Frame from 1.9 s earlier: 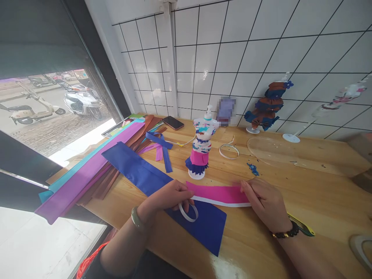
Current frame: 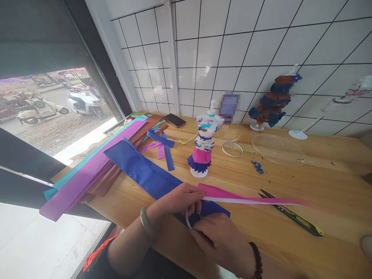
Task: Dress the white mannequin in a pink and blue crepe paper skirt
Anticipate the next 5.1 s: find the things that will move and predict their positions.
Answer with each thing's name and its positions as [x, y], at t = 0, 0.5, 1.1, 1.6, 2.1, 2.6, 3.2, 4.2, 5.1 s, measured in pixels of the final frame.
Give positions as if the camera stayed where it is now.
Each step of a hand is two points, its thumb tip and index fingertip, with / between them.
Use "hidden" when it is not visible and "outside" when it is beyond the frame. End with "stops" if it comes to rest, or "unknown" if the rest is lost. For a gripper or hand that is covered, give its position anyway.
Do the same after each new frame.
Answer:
pink paper strip with white tape edge: [250, 199] [252, 201] [243, 192] [244, 194] [244, 194] [239, 191] [227, 180] [259, 171] [266, 162]
left hand: [208, 193]/[200, 211] [205, 190]/[206, 206] [202, 188]/[207, 202] [200, 189]/[206, 203] [202, 191]/[196, 202] [199, 184]/[198, 196] [199, 186]/[199, 198] [202, 198]/[207, 183] [203, 198]/[207, 188]
right hand: [195, 229]/[201, 243] [205, 231]/[210, 243] [210, 223]/[220, 236] [201, 227]/[216, 239] [202, 217]/[206, 227] [212, 202]/[207, 181] [249, 178]/[239, 169] [273, 165]/[283, 158] [294, 172]/[304, 163]

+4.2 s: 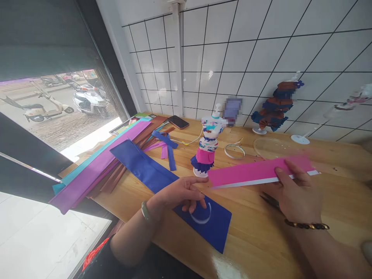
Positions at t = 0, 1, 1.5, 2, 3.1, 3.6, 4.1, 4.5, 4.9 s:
pink paper strip with white tape edge: [260, 172] [267, 165] [260, 172] [259, 167] hidden [201, 140] [198, 141] stops
left hand: [204, 197]/[209, 183] [205, 197]/[210, 188] [205, 195]/[210, 188] [205, 195]/[210, 188] [209, 202]/[215, 194] [209, 203]/[216, 195] [211, 208]/[217, 200] [211, 204]/[206, 208] [208, 187]/[199, 199]
right hand: [274, 168]/[284, 161] [295, 175]/[306, 167] [292, 177]/[294, 181] [285, 172]/[280, 171] unknown

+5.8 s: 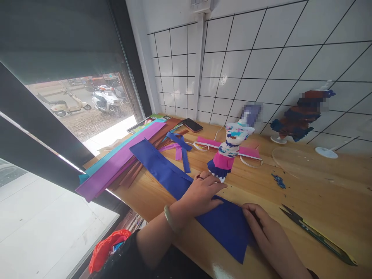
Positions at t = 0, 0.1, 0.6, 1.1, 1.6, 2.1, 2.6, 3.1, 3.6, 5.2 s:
long dark blue paper sheet: [180, 186] [180, 187] [181, 186] [201, 202] [198, 203] [196, 199] [195, 188] [195, 199] [202, 211] [133, 198]
long purple paper sheet: [121, 160] [121, 160] [121, 160] [121, 160] [121, 160] [121, 160] [121, 160] [121, 160] [121, 160] [135, 145]
left hand: [224, 204]/[227, 187] [225, 207]/[225, 192] [224, 206]/[220, 200] [203, 191]/[208, 191] [156, 181]/[167, 179] [144, 180]/[158, 174] [141, 172]/[155, 167] [148, 167]/[158, 164] [154, 161]/[154, 158] [127, 147]/[133, 147]
right hand: [245, 212]/[240, 212] [244, 213]/[240, 212] [238, 224]/[230, 211] [257, 222]/[246, 215] [273, 221]/[257, 211] [270, 217]/[260, 207] [275, 215]/[265, 208] [261, 213]/[252, 209] [261, 214]/[253, 207] [257, 215]/[251, 207]

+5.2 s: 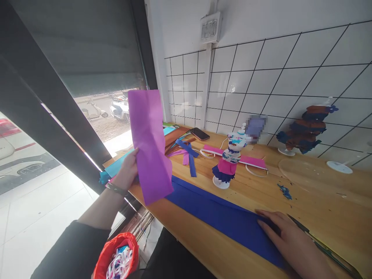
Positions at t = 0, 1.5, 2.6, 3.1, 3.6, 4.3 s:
long purple paper sheet: [151, 147] [199, 205] [200, 205] [204, 191] [214, 195] [206, 205]
left hand: [143, 149]/[147, 149] [185, 189]/[191, 187] [186, 202]/[189, 200] [191, 195]/[195, 195] [197, 195]/[200, 191] [189, 197]/[192, 196]
right hand: [260, 221]/[255, 215] [248, 219]/[228, 213] [245, 216]/[237, 211] unknown

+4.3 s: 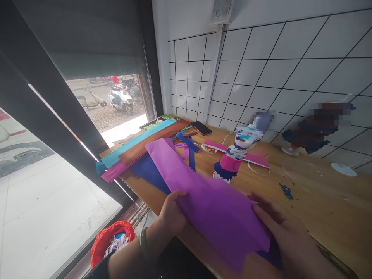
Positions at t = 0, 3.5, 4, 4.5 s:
long purple paper sheet: [206, 201] [156, 143] stops
large pink paper sheet: [115, 171] [120, 163] [138, 168] [165, 174]
left hand: [189, 193]/[192, 192] [112, 172]/[118, 168] unknown

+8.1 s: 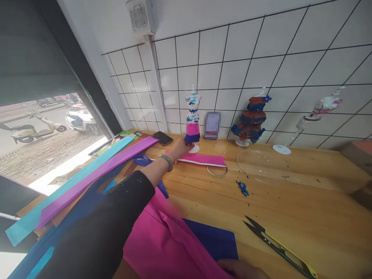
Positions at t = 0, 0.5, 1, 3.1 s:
small white mannequin with pink and blue skirt: [193, 120] [199, 123] [200, 124] [216, 163]
left hand: [194, 147]/[191, 149] [199, 145]/[196, 147] [198, 156]/[197, 159] [214, 181]/[215, 167]

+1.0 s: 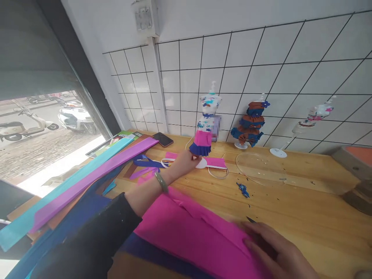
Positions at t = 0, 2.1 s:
small white mannequin with pink and blue skirt: [205, 127] [247, 166]
left hand: [201, 158]/[199, 161] [222, 183]/[221, 169]

